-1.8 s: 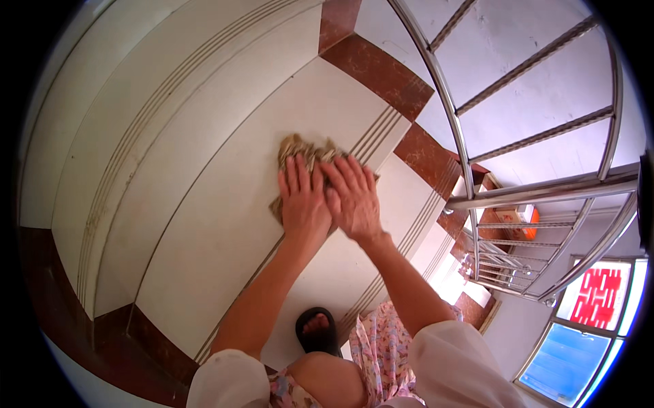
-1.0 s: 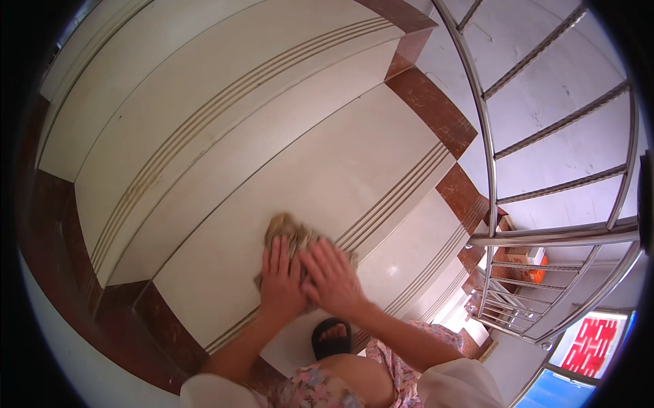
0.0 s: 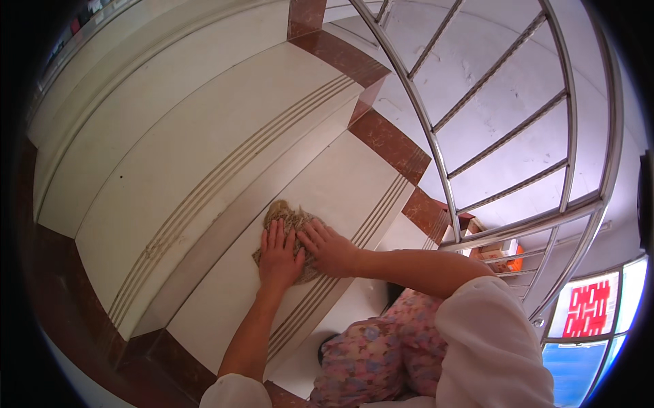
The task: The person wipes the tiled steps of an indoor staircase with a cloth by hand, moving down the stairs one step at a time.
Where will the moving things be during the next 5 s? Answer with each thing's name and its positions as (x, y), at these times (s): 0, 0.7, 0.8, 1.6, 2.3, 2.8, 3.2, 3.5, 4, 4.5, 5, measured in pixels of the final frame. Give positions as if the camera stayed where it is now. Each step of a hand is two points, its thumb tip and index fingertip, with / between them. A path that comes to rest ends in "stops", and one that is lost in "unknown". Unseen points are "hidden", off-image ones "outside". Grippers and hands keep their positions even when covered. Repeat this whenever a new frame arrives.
brown cleaning cloth: (290, 240) (289, 245) (285, 241) (348, 209) (299, 117) (296, 100) (294, 93) (309, 99) (312, 71) (310, 55) (337, 72)
left hand: (302, 249)/(292, 228) (299, 256)/(289, 237) (300, 253)/(288, 236) (359, 219)/(352, 207) (301, 125)/(290, 104) (290, 96)/(276, 82) (293, 98)/(278, 83) (309, 112)/(295, 94) (313, 76)/(300, 62) (312, 57)/(303, 45) (337, 77)/(328, 64)
right hand: (313, 264)/(301, 233) (316, 260)/(298, 236) (314, 253)/(295, 236) (373, 208)/(362, 204) (312, 113)/(307, 98) (287, 86)/(288, 76) (291, 81)/(290, 71) (311, 96)/(308, 80) (312, 62)/(311, 52) (310, 42)/(310, 33) (342, 64)/(345, 53)

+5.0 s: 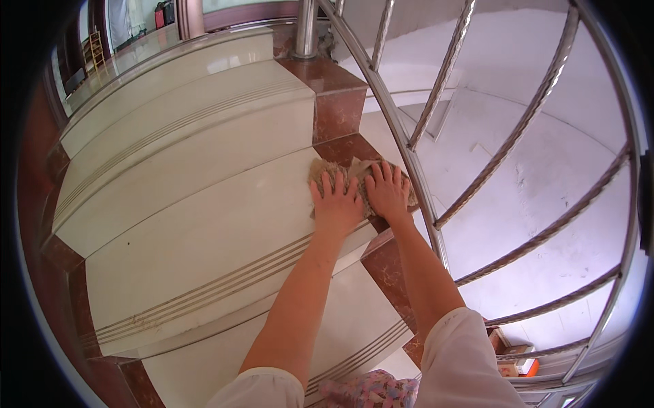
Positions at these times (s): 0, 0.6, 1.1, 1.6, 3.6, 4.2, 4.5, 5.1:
brown cleaning cloth: (361, 188) (320, 230) (292, 187) (266, 212) (202, 281) (187, 237) (182, 253) (152, 302)
left hand: (357, 197)/(352, 178) (316, 256)/(312, 227) (285, 198)/(283, 176) (261, 229)/(252, 203) (124, 332)/(122, 315) (177, 226)/(177, 211) (175, 249)/(171, 232) unknown
right hand: (368, 178)/(376, 163) (324, 227)/(333, 203) (294, 180)/(302, 161) (264, 209)/(264, 187) (183, 276)/(180, 249) (187, 220)/(189, 199) (185, 245)/(182, 224) (153, 298)/(149, 273)

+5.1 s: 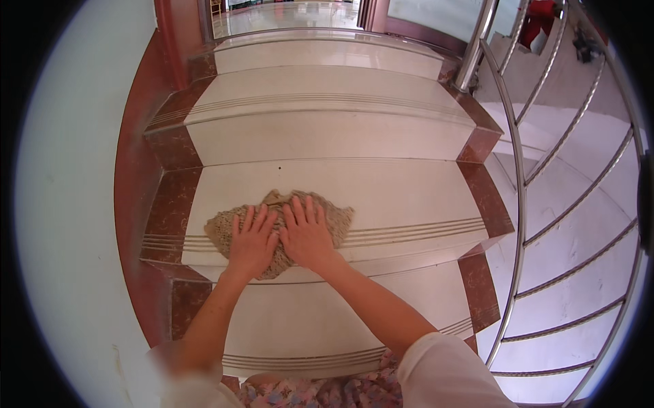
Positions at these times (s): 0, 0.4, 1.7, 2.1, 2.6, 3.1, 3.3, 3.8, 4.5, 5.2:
brown cleaning cloth: (278, 231) (294, 242) (270, 239) (289, 204) (297, 225) (298, 183) (297, 186) (269, 182) (244, 231) (240, 221)
right hand: (282, 228)/(289, 205) (305, 247)/(301, 222) (281, 249)/(277, 226) (290, 203)/(293, 184) (305, 234)/(304, 208) (303, 185)/(308, 165) (303, 190)/(305, 170) (276, 186)/(279, 166) (249, 243)/(248, 219) (244, 232)/(243, 207)

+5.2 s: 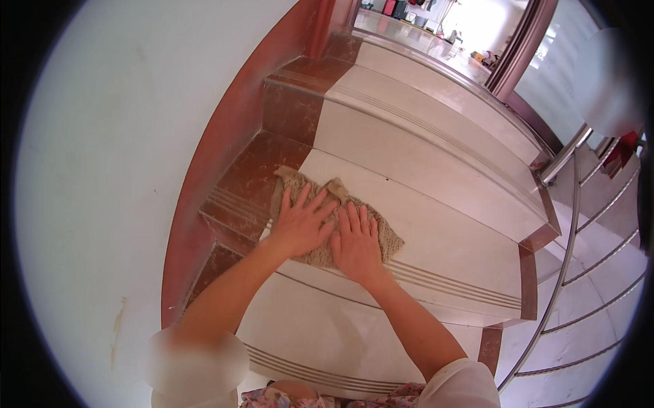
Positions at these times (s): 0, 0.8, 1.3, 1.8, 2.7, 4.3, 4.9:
brown cleaning cloth: (333, 220) (301, 218) (271, 218) (292, 186) (284, 180) (387, 249) (427, 271)
left hand: (329, 221)/(331, 199) (296, 224)/(294, 199) (267, 223)/(262, 200) (290, 185)/(289, 166) (280, 174)/(275, 155) (389, 247)/(385, 225) (428, 269)/(426, 246)
right hand: (334, 234)/(342, 208) (304, 233)/(311, 207) (275, 234)/(278, 206) (293, 201)/(299, 175) (287, 190)/(291, 168) (395, 267)/(401, 244) (434, 287)/(440, 264)

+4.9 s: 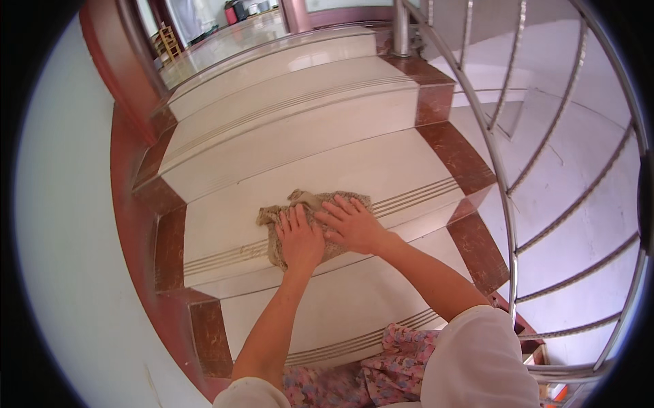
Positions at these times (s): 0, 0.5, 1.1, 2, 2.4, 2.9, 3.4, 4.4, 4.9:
brown cleaning cloth: (314, 226) (376, 211) (382, 199) (381, 179) (378, 160) (383, 171) (374, 205) (280, 190) (273, 238)
left hand: (315, 224)/(302, 207) (384, 219)/(374, 197) (386, 207)/(380, 186) (385, 186)/(378, 166) (381, 160)/(372, 145) (384, 178)/(376, 161) (375, 226)/(370, 203) (274, 191)/(263, 180) (268, 251)/(259, 234)
right hand: (327, 236)/(320, 213) (390, 212)/(385, 196) (392, 199)/(390, 182) (389, 176)/(391, 159) (384, 151)/(386, 137) (394, 170)/(396, 155) (381, 217)/(387, 193) (285, 192)/(285, 174) (274, 250)/(269, 228)

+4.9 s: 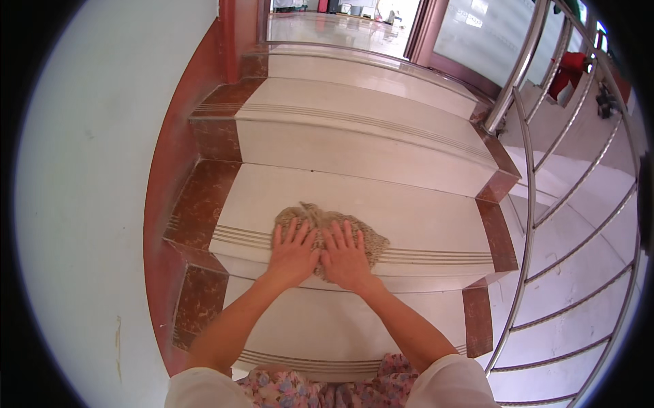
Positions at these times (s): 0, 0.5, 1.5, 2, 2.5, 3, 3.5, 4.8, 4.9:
brown cleaning cloth: (327, 240) (317, 254) (358, 218) (313, 201) (272, 232) (352, 245) (368, 186) (360, 129) (359, 128)
left hand: (318, 250)/(313, 229) (306, 268)/(302, 246) (358, 218)/(358, 200) (305, 202)/(300, 182) (266, 239)/(260, 219) (352, 255)/(349, 238) (359, 188)/(357, 172) (356, 118)/(350, 109) (354, 121)/(348, 111)
right hand: (323, 252)/(326, 229) (315, 269)/(314, 249) (366, 218)/(368, 201) (315, 207)/(318, 190) (280, 245)/(272, 230) (369, 260)/(360, 250) (387, 190)/(376, 176) (364, 123)/(372, 111) (363, 126)/(371, 112)

